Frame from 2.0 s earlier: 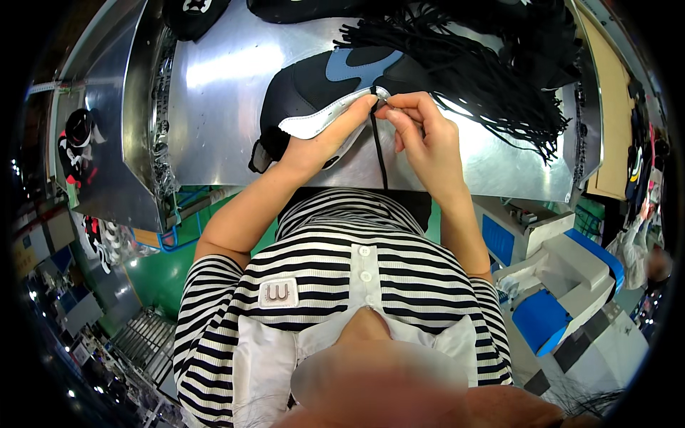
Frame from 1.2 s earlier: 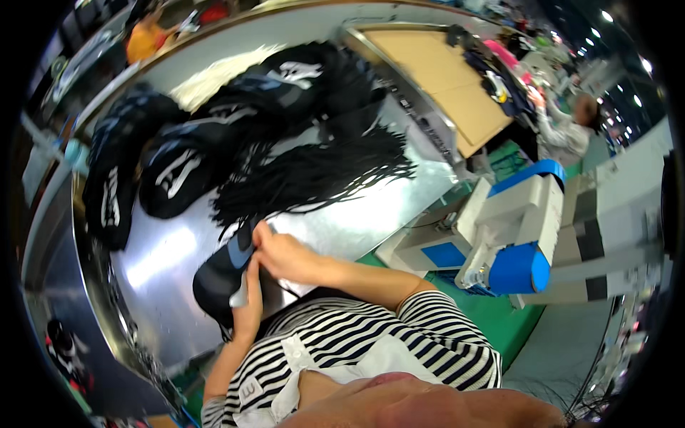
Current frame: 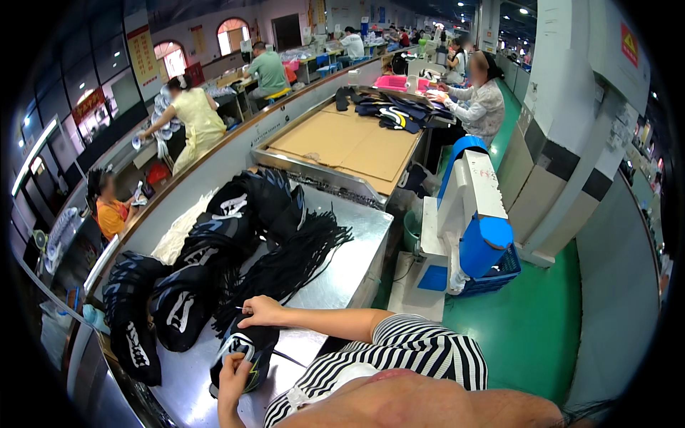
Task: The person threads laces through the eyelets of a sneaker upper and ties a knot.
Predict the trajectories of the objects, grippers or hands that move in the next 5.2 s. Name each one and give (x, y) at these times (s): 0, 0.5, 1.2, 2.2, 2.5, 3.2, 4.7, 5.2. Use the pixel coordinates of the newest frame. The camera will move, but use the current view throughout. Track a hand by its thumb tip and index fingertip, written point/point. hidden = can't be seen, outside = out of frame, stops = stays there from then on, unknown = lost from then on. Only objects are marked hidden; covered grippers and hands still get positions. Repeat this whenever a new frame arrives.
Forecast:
black and blue sneaker upper: (244, 351) (223, 344) (244, 363) (253, 361) (252, 361) (259, 360) (248, 372) (244, 361)
black shoelace: (273, 350) (245, 344) (272, 345) (249, 338) (253, 342) (268, 347) (274, 373) (243, 362)
small lacing awl: hidden hidden (270, 332) (246, 319) (254, 323) (273, 355) (266, 328) (271, 315)
left hand: (248, 364)/(244, 362) (235, 353)/(230, 346) (255, 372)/(250, 363) (259, 352)/(261, 357) (261, 354)/(259, 358) (272, 360)/(266, 351) (244, 368)/(244, 368) (196, 383)/(193, 381)
right hand: (241, 324)/(245, 311) (249, 345)/(255, 347) (264, 344)/(262, 344) (239, 332)/(239, 326) (254, 329)/(253, 322) (270, 352)/(270, 344) (258, 340)/(260, 331) (264, 329)/(262, 320)

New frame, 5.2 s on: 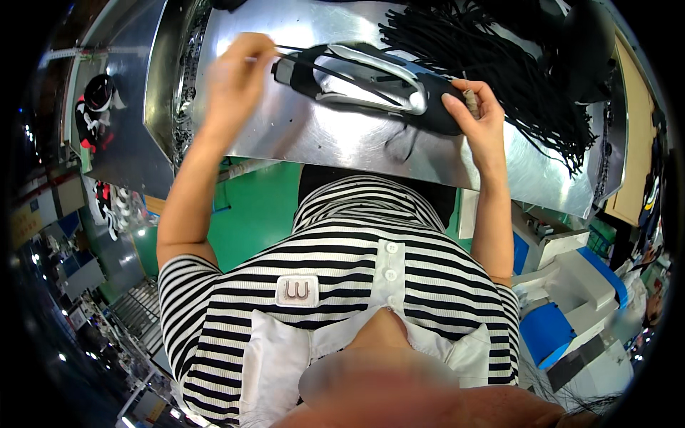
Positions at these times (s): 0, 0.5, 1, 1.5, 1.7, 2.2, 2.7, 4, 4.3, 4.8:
black and blue sneaker upper: (369, 87) (381, 79) (382, 89) (372, 101) (376, 93) (378, 93) (374, 100) (361, 95) (371, 96) (371, 92)
black shoelace: (369, 89) (414, 145) (416, 108) (406, 111) (406, 115) (410, 118) (409, 148) (322, 61) (394, 106) (394, 96)
small lacing awl: (470, 102) (472, 92) (449, 99) (427, 94) (423, 97) (437, 113) hidden (427, 55) (437, 58) (407, 130)
left hand: (274, 51)/(273, 46) (379, 129)/(377, 134) (379, 85)/(378, 62) (401, 71)/(398, 98) (406, 83)/(397, 93) (401, 95)/(397, 93) (393, 118)/(390, 123) (100, 70)/(108, 74) (375, 121)/(373, 116) (372, 106)/(370, 89)
right hand: (444, 98)/(452, 87) (457, 90)/(472, 82) (424, 92)/(425, 86) (405, 92)/(418, 77) (403, 97)/(418, 79) (422, 106)/(429, 102) (404, 110)/(415, 106) (422, 60)/(420, 55) (432, 64)/(430, 54) (394, 128)/(401, 121)

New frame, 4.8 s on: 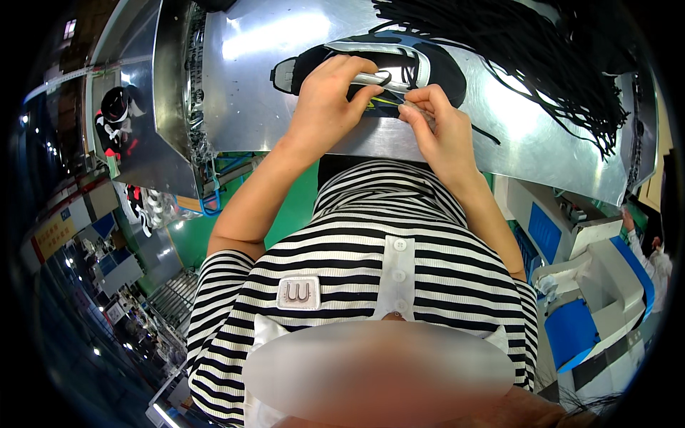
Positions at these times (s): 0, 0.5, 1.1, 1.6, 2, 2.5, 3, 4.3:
black and blue sneaker upper: (372, 73) (378, 81) (368, 91) (375, 99) (356, 103) (354, 97) (356, 91) (381, 74)
black shoelace: (398, 75) (406, 81) (379, 110) (404, 88) (387, 108) (380, 108) (386, 104) (393, 73)
small lacing awl: (417, 110) (410, 103) (398, 95) (461, 32) (396, 74) (406, 96) (389, 82) (445, 63)
left hand: (376, 88)/(371, 69) (393, 108)/(391, 93) (363, 125)/(368, 119) (375, 131)/(378, 108) (367, 98)/(353, 65) (364, 97)/(355, 72) (367, 100)/(372, 72) (345, 69)/(343, 46)
right hand: (402, 109)/(410, 101) (399, 99)/(410, 92) (388, 105)/(387, 96) (429, 40)/(425, 20) (375, 82)/(375, 78) (391, 100)/(395, 89) (391, 92)/(393, 72) (431, 65)/(440, 57)

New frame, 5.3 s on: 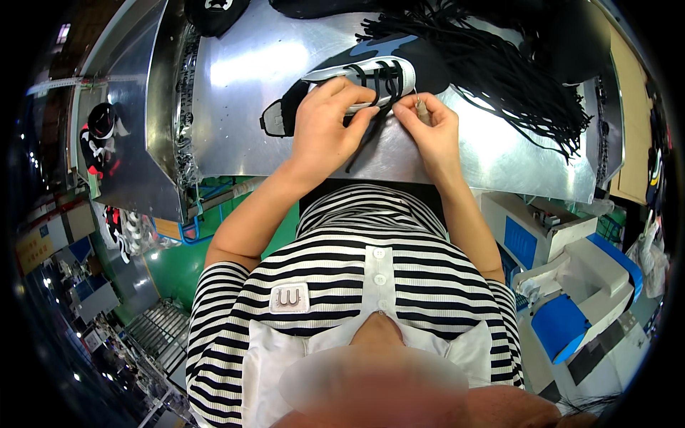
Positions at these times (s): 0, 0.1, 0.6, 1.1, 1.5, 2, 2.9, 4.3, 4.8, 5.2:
black and blue sneaker upper: (359, 83) (360, 83) (355, 103) (358, 104) (360, 103) (363, 110) (369, 113) (351, 108) stops
black shoelace: (381, 94) (384, 100) (379, 95) (377, 99) (381, 98) (378, 110) (387, 112) (371, 111) (381, 114) (378, 114)
small lacing awl: (422, 110) (416, 118) (418, 120) (408, 103) (403, 138) (398, 131) hidden (409, 100) (399, 88) (400, 102)
left hand: (371, 111)/(369, 98) (372, 112)/(371, 97) (364, 115)/(358, 104) (375, 123)/(363, 107) (375, 121)/(360, 110) (375, 137)/(370, 128) (372, 136)/(370, 129) (352, 90)/(357, 88) (368, 106)/(364, 93) (364, 104)/(359, 85)
right hand: (393, 111)/(397, 108) (388, 115)/(394, 112) (391, 125)/(389, 118) (387, 99)/(395, 90) (396, 139)/(400, 132) (380, 126)/(391, 122) (532, 18)/(534, 0) (387, 116)/(387, 117) (384, 93)/(384, 85) (387, 108)/(393, 99)

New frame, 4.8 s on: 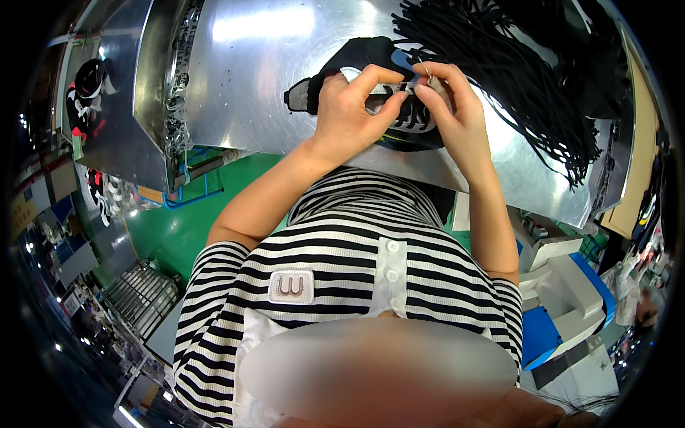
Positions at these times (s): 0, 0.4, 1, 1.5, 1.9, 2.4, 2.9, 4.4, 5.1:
black and blue sneaker upper: (375, 94) (375, 96) (388, 106) (393, 95) (390, 99) (393, 105) (404, 92) (386, 94) (389, 94)
black shoelace: (410, 109) (407, 108) (405, 116) (406, 98) (405, 99) (397, 98) (410, 96) (402, 87) (405, 91)
small lacing awl: (436, 86) (433, 101) (441, 98) (447, 97) (443, 93) (418, 112) hidden (424, 112) (415, 134)
left hand: (397, 97)/(395, 82) (392, 94)/(392, 72) (389, 103)/(405, 77) (394, 84)/(390, 46) (392, 102)/(397, 69) (398, 101)/(408, 74) (393, 43)/(400, 47) (391, 126)/(383, 108) (385, 128)/(382, 105)
right hand: (419, 88)/(419, 78) (418, 104)/(425, 96) (408, 93)/(418, 80) (431, 93)/(441, 86) (423, 89)/(437, 80) (412, 101)/(406, 90) (397, 160)/(392, 156) (395, 106)/(393, 108) (405, 130)/(408, 131)

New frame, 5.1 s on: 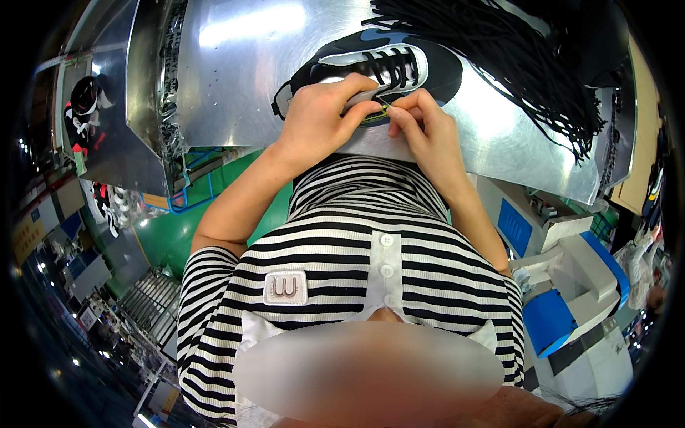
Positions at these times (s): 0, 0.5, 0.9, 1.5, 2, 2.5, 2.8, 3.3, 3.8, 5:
black and blue sneaker upper: (372, 75) (377, 95) (373, 100) (381, 97) (373, 99) (370, 99) (362, 102) (366, 95) (373, 91) (409, 62)
black shoelace: (390, 71) (406, 99) (402, 98) (396, 88) (390, 94) (384, 102) (382, 109) (385, 97) (393, 94) (416, 58)
small lacing awl: (405, 113) (438, 90) (449, 68) (399, 114) (387, 122) (414, 120) (431, 94) (424, 86) (420, 85) (515, 84)
left hand: (372, 110)/(367, 87) (381, 127)/(386, 108) (365, 135)/(338, 124) (375, 78)/(359, 41) (362, 92)/(359, 47) (357, 97)/(373, 67) (343, 99)/(359, 87) (375, 80)/(379, 55) (377, 80)/(383, 61) (344, 56)/(356, 36)
right hand: (393, 110)/(397, 112) (429, 100)/(430, 91) (432, 67)/(439, 64) (393, 116)/(391, 105) (388, 126)/(385, 116) (391, 127)/(393, 116) (408, 96)/(404, 90) (404, 82)/(408, 76) (409, 86)/(415, 77) (486, 65)/(504, 79)

